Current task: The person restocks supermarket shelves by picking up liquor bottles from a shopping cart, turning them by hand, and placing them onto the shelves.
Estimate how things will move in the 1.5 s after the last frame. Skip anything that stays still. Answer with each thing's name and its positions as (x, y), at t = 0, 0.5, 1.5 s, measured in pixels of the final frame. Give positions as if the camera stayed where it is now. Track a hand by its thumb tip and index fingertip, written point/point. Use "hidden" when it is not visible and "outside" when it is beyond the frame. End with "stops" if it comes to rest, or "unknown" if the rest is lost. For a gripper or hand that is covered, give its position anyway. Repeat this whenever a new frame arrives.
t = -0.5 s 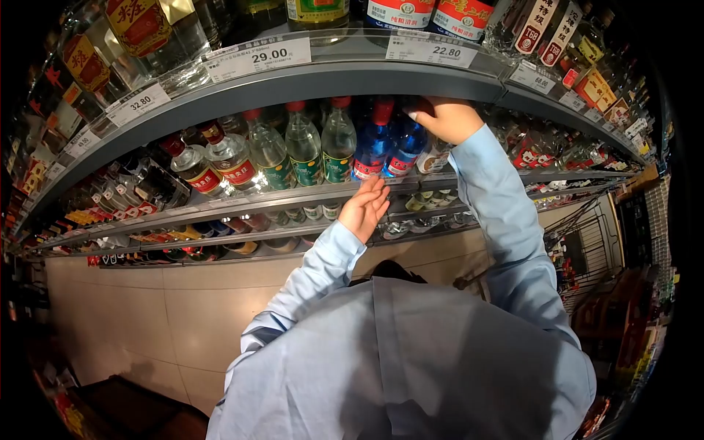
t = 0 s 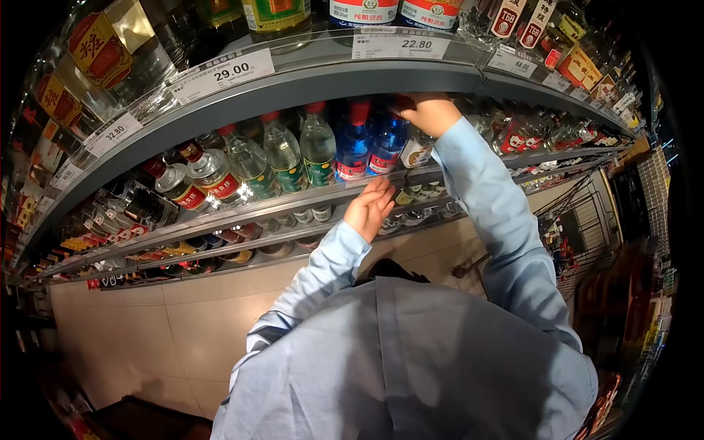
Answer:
left hand: (380, 192)/(383, 176) (396, 224)/(400, 220) (494, 270)/(494, 270)
right hand: (394, 109)/(389, 88) (466, 210)/(467, 204) (520, 293)/(531, 288)

